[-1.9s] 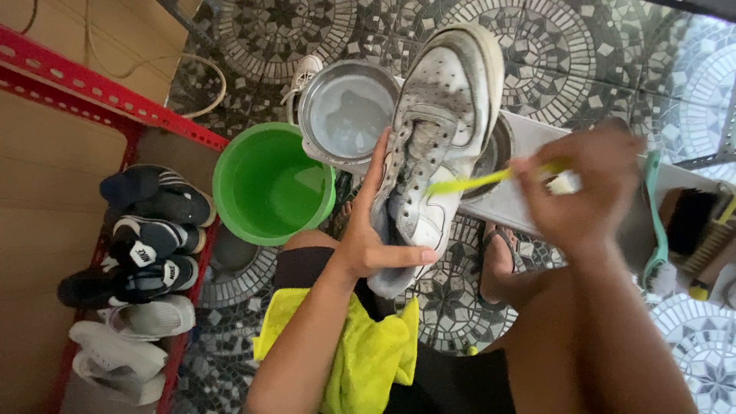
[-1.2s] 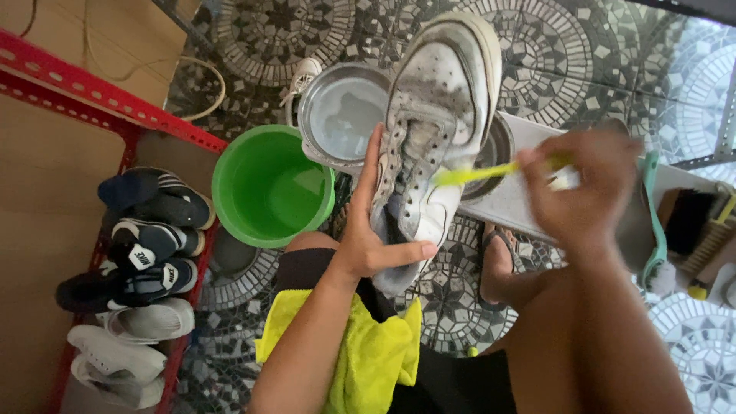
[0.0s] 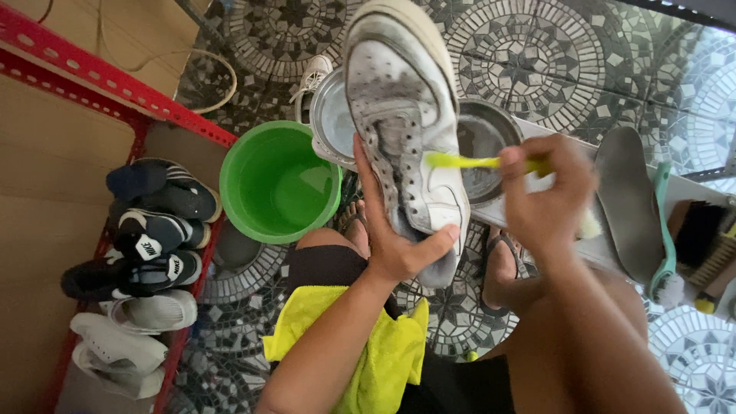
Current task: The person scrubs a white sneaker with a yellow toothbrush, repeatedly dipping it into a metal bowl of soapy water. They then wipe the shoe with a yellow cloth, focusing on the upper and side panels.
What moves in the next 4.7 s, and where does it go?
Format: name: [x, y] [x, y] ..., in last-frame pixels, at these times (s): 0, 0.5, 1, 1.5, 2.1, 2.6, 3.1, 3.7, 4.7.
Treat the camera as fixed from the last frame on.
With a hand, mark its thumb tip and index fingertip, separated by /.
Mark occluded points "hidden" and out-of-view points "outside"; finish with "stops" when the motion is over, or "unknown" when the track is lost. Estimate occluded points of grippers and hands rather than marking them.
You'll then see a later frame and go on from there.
white sneaker: [407, 140] [413, 142] [391, 141] [398, 145] [402, 146] [389, 143] [408, 146] [442, 146] [448, 152]
yellow toothbrush: [488, 162] [507, 152] [491, 157] [466, 166] [472, 164] [494, 156] [502, 156] [531, 157] [491, 185]
left hand: [450, 223]/[356, 137] [448, 227]/[357, 133] [435, 220]/[342, 138] [440, 224]/[346, 141] [441, 224]/[349, 138] [432, 223]/[339, 137] [438, 227]/[355, 133] [450, 230]/[385, 126] [452, 238]/[394, 131]
right hand: [510, 146]/[519, 161] [536, 130]/[547, 150] [520, 136]/[534, 154] [483, 150]/[496, 166] [490, 147]/[503, 161] [520, 138]/[529, 156] [531, 134]/[543, 156] [562, 134]/[575, 151] [510, 165]/[521, 177]

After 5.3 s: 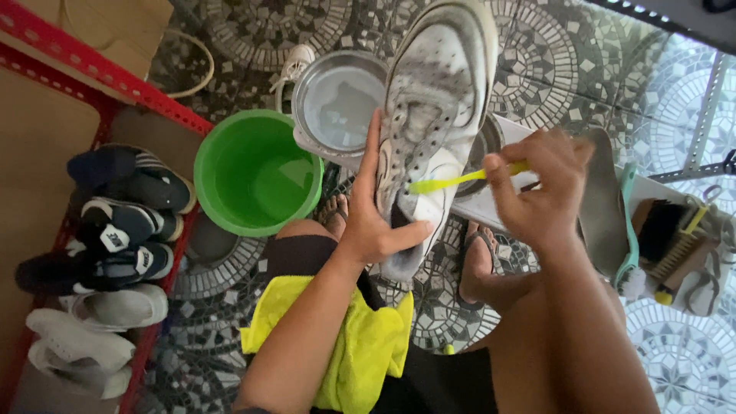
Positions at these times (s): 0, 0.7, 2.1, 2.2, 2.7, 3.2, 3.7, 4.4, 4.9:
white sneaker: [430, 136] [426, 135] [447, 147] [445, 151] [393, 239] [341, 304] [328, 317] [329, 322] [365, 327]
yellow toothbrush: [471, 176] [500, 154] [496, 151] [495, 150] [412, 279] [465, 147] [465, 160] [461, 156] [384, 262]
left hand: [429, 218]/[376, 111] [425, 216]/[367, 111] [410, 244]/[404, 131] [416, 250]/[401, 125] [313, 281]/[305, 284] [276, 313]/[287, 310] [266, 314]/[285, 307] [266, 315]/[292, 302] [322, 293]/[324, 309]
right hand: [489, 155]/[500, 167] [530, 134]/[542, 147] [470, 192]/[438, 165] [467, 196]/[437, 168] [384, 299]/[362, 250] [481, 162]/[484, 157] [487, 169]/[490, 159] [485, 153]/[488, 159] [388, 236]/[407, 237]

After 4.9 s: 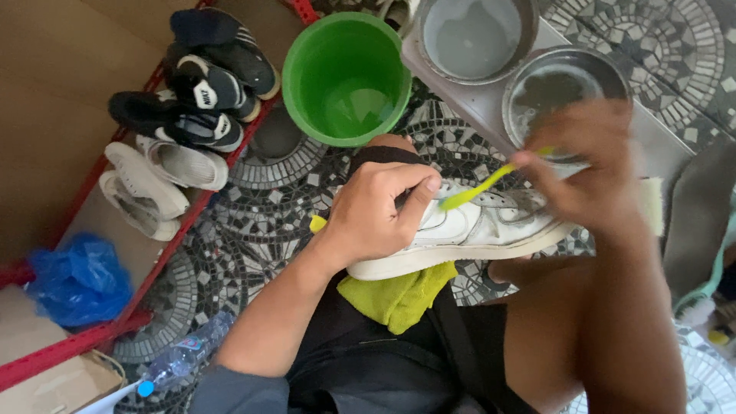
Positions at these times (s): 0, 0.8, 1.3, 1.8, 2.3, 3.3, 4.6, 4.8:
white sneaker: [462, 228] [469, 234] [476, 234] [477, 232] [481, 232] stops
yellow toothbrush: [492, 179] [501, 178] [507, 176] [511, 176] [515, 176] [498, 186] [495, 204] [501, 197]
left hand: [434, 180]/[421, 200] [435, 187]/[413, 204] [438, 189]/[425, 200] [440, 186]/[425, 201] [442, 184]/[426, 202] [445, 188]/[431, 200] [449, 190]/[433, 203] [452, 193]/[441, 203]
right hand: [511, 152]/[528, 161] [520, 150]/[537, 157] [524, 149]/[539, 156] [531, 150]/[545, 155] [532, 150]/[549, 157] [520, 154]/[518, 175] [511, 179]/[521, 188] [517, 173]/[524, 184]

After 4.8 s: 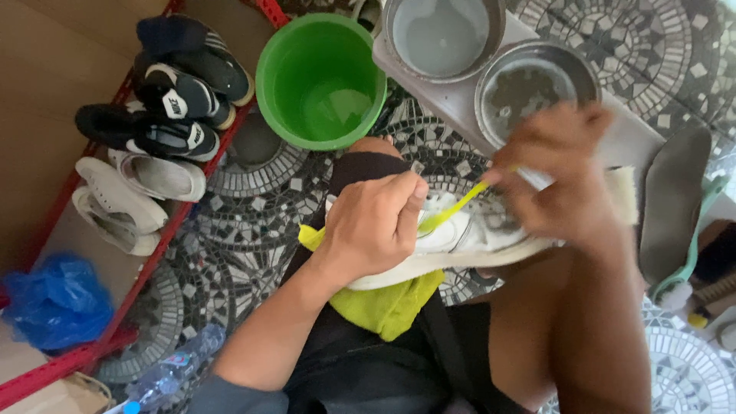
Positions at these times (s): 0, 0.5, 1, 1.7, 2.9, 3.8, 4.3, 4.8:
yellow toothbrush: [469, 195] [475, 187] [480, 190] [470, 199] [467, 198] [466, 195] [460, 200] [451, 198]
left hand: [420, 193]/[411, 204] [423, 201]/[413, 210] [424, 202]/[413, 213] [427, 197]/[407, 211] [431, 190]/[408, 207] [425, 193]/[409, 204] [423, 189]/[404, 205] [429, 185]/[400, 216]
right hand: [483, 171]/[491, 181] [491, 154]/[492, 177] [488, 168]/[497, 173] [494, 175]/[487, 190] [492, 177]/[486, 191] [478, 174]/[481, 188] [482, 182]/[475, 187] [459, 176]/[468, 180]

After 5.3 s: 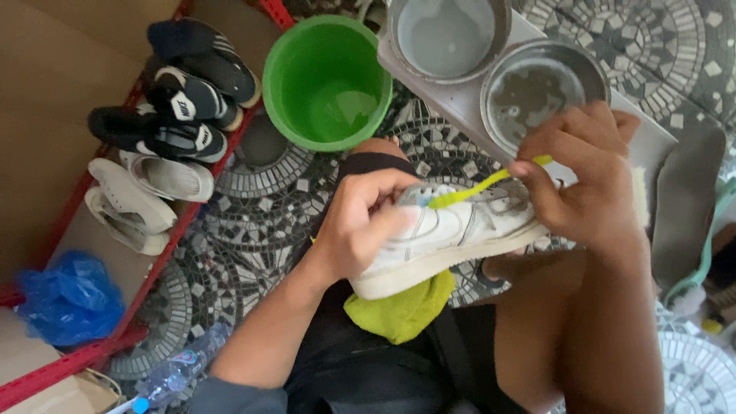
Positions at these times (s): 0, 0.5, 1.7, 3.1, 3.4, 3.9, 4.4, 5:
white sneaker: [446, 232] [402, 193] [382, 185] [368, 183] [372, 185] stops
yellow toothbrush: [485, 183] [563, 118] [521, 64] [550, 55] [401, 206] [404, 200] [413, 193] [385, 215]
left hand: [410, 216]/[429, 200] [353, 276]/[358, 180] [300, 279]/[325, 183] [295, 271]/[333, 181] [300, 287]/[343, 186] [336, 283]/[345, 186] [314, 302]/[342, 182] [311, 307]/[342, 180]
right hand: [510, 160]/[523, 166] [589, 117]/[597, 115] [543, 88]/[534, 66] [575, 57]/[579, 88] [411, 188]/[434, 188] [420, 179]/[443, 174] [429, 166]/[455, 169] [399, 194]/[421, 193]

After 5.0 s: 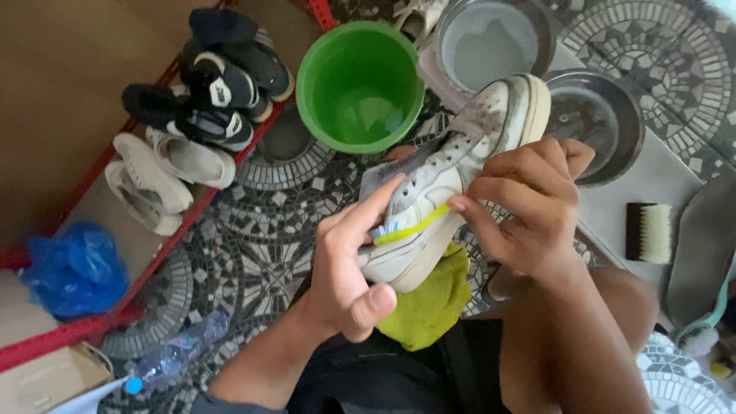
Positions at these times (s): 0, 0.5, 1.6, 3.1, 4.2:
white sneaker: [446, 184] [453, 185] [466, 186] [492, 215] [486, 213]
yellow toothbrush: [432, 216] [476, 198] [510, 177] [530, 197] [551, 183]
left hand: [389, 293]/[400, 176] [399, 205]/[403, 178] [401, 196]/[410, 182] [475, 171]/[473, 168] [471, 166]/[474, 160]
right hand: [451, 197]/[470, 199] [502, 176]/[519, 177] [539, 153]/[549, 168] [544, 171]/[549, 185] [572, 152]/[587, 165]

